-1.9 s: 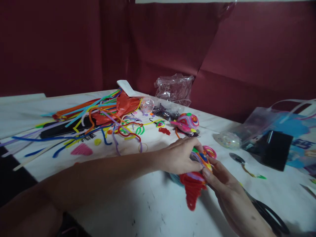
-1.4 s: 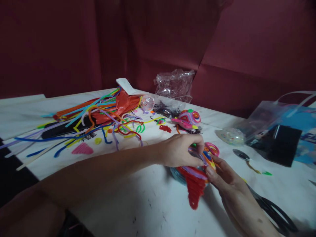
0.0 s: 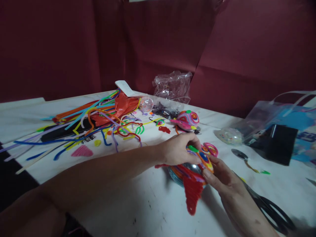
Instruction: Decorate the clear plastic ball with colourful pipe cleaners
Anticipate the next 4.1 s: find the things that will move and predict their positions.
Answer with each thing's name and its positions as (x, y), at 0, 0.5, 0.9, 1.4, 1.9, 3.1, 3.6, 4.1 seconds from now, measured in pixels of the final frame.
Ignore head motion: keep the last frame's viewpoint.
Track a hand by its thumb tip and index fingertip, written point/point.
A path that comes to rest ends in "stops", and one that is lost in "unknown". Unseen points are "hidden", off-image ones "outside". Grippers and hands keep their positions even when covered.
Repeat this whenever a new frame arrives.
left hand: (202, 163)/(201, 151) (204, 167)/(202, 155) (207, 169)/(204, 157) (206, 168)/(203, 157) (205, 172)/(207, 159) (195, 162)/(196, 163) (194, 159)/(195, 163) (192, 159)/(192, 163)

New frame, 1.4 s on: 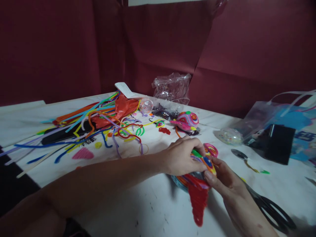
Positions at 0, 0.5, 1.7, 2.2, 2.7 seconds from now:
left hand: (207, 169)/(204, 157) (206, 172)/(208, 159) (196, 163)/(197, 163) (195, 159)/(196, 164) (193, 160)/(193, 164)

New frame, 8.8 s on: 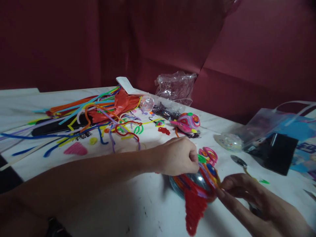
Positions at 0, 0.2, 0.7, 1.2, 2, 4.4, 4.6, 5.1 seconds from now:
black-handled scissors: (255, 209) (255, 209) (255, 209) hidden hidden (239, 222) (239, 222) (238, 220)
left hand: (196, 167)/(194, 169) (197, 168)/(196, 168) (197, 169)/(196, 169) (196, 169)/(195, 170) (201, 171)/(203, 159) (202, 171)/(198, 156) stops
right hand: (218, 188)/(220, 190) (216, 185)/(216, 191) (217, 187)/(216, 192) (214, 185)/(214, 194) (218, 184)/(222, 186) (230, 200)/(221, 215) (229, 198)/(219, 212) (226, 199)/(224, 215)

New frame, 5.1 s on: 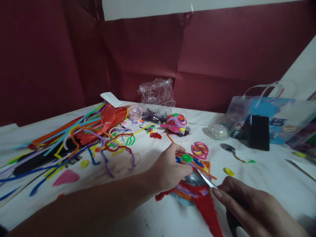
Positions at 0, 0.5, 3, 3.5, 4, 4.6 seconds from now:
clear plastic ball with pipe cleaners, blue eyes and red fins: (191, 178) (191, 178) (191, 178) (192, 178) (192, 181) (195, 184)
black-handled scissors: (229, 207) (228, 207) (233, 214) (251, 203) (263, 196) (258, 209)
left hand: (190, 169)/(186, 155) (191, 169)/(186, 154) (190, 168)/(184, 152) (190, 168)/(184, 152) (190, 170)/(185, 153) (194, 176)/(191, 156)
right hand: (215, 190)/(219, 206) (215, 188)/(218, 203) (219, 194)/(222, 213) unknown

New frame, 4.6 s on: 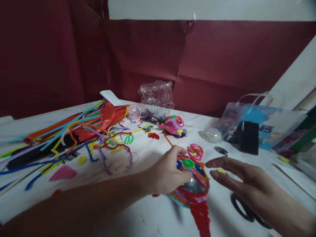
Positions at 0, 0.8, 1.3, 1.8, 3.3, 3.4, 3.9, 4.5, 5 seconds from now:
clear plastic ball with pipe cleaners, blue eyes and red fins: (191, 182) (193, 188) (194, 189) (197, 188) (202, 188) stops
left hand: (191, 175)/(188, 156) (195, 182)/(192, 158) (194, 183)/(195, 160) (197, 186)/(194, 165) (196, 175)/(192, 178) (193, 173)/(191, 178) (197, 175)/(192, 178) (194, 174)/(192, 177) (193, 175)/(192, 177)

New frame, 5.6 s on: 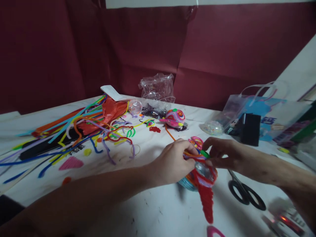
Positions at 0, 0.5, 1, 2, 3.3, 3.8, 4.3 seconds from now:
clear plastic ball with pipe cleaners, blue eyes and red fins: (199, 170) (203, 176) (204, 178) (202, 176) (204, 174) (203, 172) (202, 172)
left hand: (190, 161)/(197, 156) (195, 167)/(196, 157) (191, 164)/(197, 158) (189, 164)/(199, 161) (189, 162)/(199, 162) (188, 159)/(196, 157) (188, 160)/(196, 158)
right hand: (204, 160)/(204, 158) (209, 172)/(212, 174) (209, 174)/(213, 177) (207, 173)/(212, 173) (211, 170)/(218, 169) (214, 166)/(215, 167) (208, 166)/(208, 163)

